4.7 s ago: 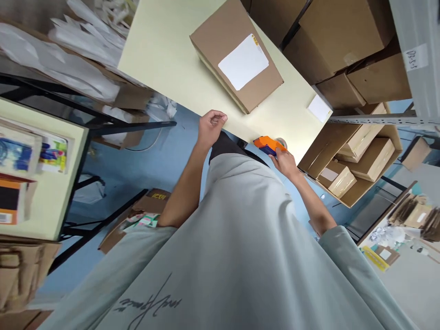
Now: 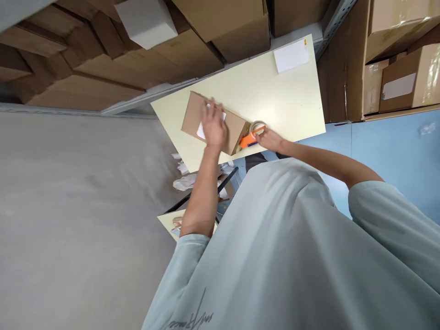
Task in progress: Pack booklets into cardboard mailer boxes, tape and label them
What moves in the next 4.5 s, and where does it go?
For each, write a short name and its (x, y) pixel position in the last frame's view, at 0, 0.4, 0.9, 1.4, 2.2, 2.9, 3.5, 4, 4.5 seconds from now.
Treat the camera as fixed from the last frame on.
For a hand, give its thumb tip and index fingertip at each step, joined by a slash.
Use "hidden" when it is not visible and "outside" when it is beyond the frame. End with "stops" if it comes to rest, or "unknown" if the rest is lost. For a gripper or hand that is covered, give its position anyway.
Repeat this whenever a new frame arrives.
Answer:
small cardboard mailer box: (214, 124) (214, 122) (215, 123) (206, 125) (191, 138) (208, 123) (213, 121) (211, 120) (208, 122)
orange and blue tape dispenser: (253, 136) (254, 151) (271, 106) (244, 76) outside hidden hidden hidden hidden
left hand: (227, 119)/(225, 108) (244, 130)/(244, 129) (250, 133)/(247, 129) (247, 124)/(243, 117) (107, 18)/outside (235, 126)/(230, 114) (236, 125)/(228, 117) (236, 126)/(228, 115) (237, 126)/(230, 113)
right hand: (263, 139)/(258, 136) (265, 153)/(257, 150) (276, 115)/(277, 108) (243, 83)/(255, 85) outside (255, 115)/(257, 108) (250, 135)/(244, 132) (241, 123)/(235, 123) (236, 119)/(232, 114)

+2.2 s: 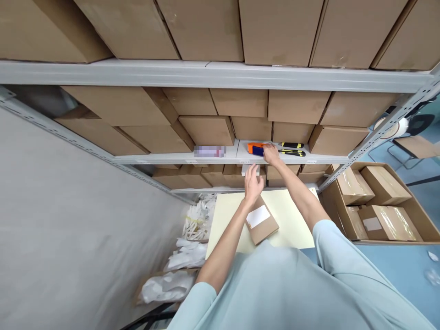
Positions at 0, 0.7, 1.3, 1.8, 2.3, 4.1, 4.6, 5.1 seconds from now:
small cardboard mailer box: (260, 220) (262, 215) (263, 215) (262, 214) (259, 215) (274, 209) (275, 207) (276, 205)
left hand: (260, 177)/(260, 165) (275, 221)/(272, 213) (274, 221)/(268, 215) (273, 222)/(268, 215) (274, 222)/(270, 213) (266, 212)/(263, 215) (273, 203)/(261, 196) (296, 201)/(293, 199)
right hand: (266, 153)/(263, 148) (288, 217)/(287, 214) (284, 230)/(275, 229) (278, 221)/(270, 221) (277, 217)/(269, 214) (289, 206)/(289, 204) (306, 199)/(306, 197) (311, 192)/(310, 193)

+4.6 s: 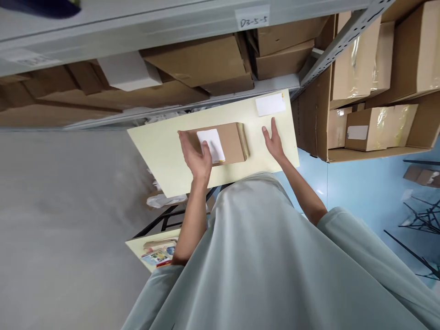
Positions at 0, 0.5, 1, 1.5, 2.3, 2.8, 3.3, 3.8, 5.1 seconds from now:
white shipping label with yellow logo: (270, 104) (267, 106) (267, 106) (273, 99) (293, 99) (314, 86) (246, 123) (190, 173) (168, 167)
left hand: (208, 141)/(184, 128) (258, 119)/(255, 114) (258, 114)/(257, 112) (274, 108)/(273, 109) (290, 106)/(284, 98) (291, 97)/(286, 92) (248, 131)/(251, 133) (196, 170)/(217, 161) (168, 205)/(177, 194)
right hand: (264, 126)/(271, 115) (281, 102)/(282, 100) (277, 107)/(278, 105) (267, 98)/(270, 101) (302, 92)/(300, 101) (320, 94)/(310, 97) (248, 148)/(250, 143) (201, 176)/(218, 173) (192, 171)/(209, 166)

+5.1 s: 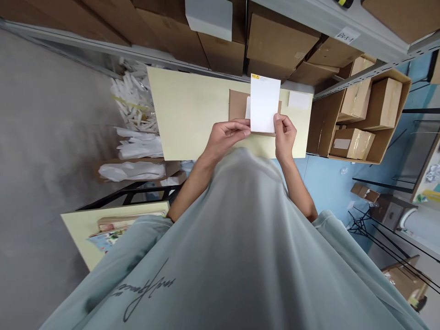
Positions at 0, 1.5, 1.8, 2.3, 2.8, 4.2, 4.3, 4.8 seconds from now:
white shipping label with yellow logo: (265, 104) (256, 119) (244, 128) (239, 126) (249, 123) (284, 110) (284, 112) (277, 116)
left hand: (254, 134)/(249, 132) (264, 136)/(259, 137) (228, 134)/(226, 134) unknown
right hand: (276, 115)/(269, 122) (259, 132)/(261, 135) (255, 125)/(258, 133) (248, 126)/(250, 133) (259, 125)/(261, 133) (279, 139)/(276, 137) (279, 140)/(276, 139) (272, 146)/(271, 144)

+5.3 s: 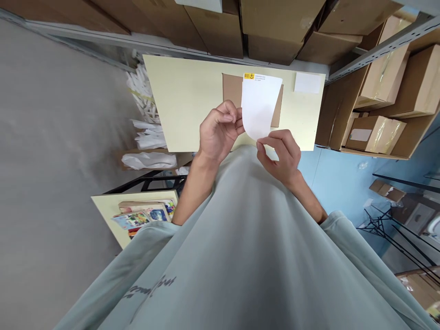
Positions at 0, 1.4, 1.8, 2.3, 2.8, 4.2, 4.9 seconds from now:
white shipping label with yellow logo: (260, 105) (253, 114) (235, 132) (253, 102) stops
left hand: (234, 102)/(227, 120) (243, 114)/(231, 121) (234, 121)/(228, 126) (248, 97)/(240, 102) (245, 93)/(239, 99) (247, 101)/(241, 104) (250, 97)/(240, 98)
right hand: (253, 144)/(253, 140) (262, 119)/(264, 126) (250, 138)/(249, 142) (258, 102)/(262, 111) (255, 98)/(259, 106) (256, 104)/(260, 108) (254, 92)/(261, 99)

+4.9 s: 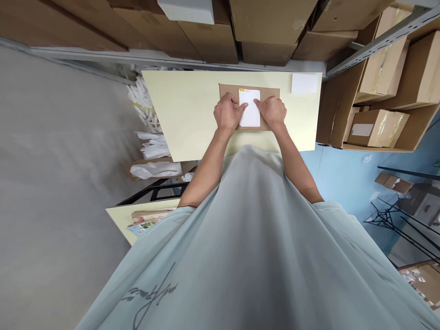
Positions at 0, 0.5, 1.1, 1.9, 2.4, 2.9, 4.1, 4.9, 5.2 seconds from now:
small cardboard mailer box: (250, 107) (249, 108) (249, 109) (250, 109) (249, 109) (248, 111) (385, 123) (366, 129) (364, 130)
white shipping label with yellow logo: (250, 107) (250, 108) (250, 108) (251, 107) (252, 107) (253, 108) (366, 110) (359, 127) hidden
left hand: (248, 103)/(238, 104) (243, 92)/(232, 102) (245, 99)/(236, 98) (242, 120)/(242, 105) (241, 120)/(247, 111) (234, 140)/(230, 124) (360, 117)/(363, 105) (354, 114)/(355, 109) (351, 117)/(354, 112)

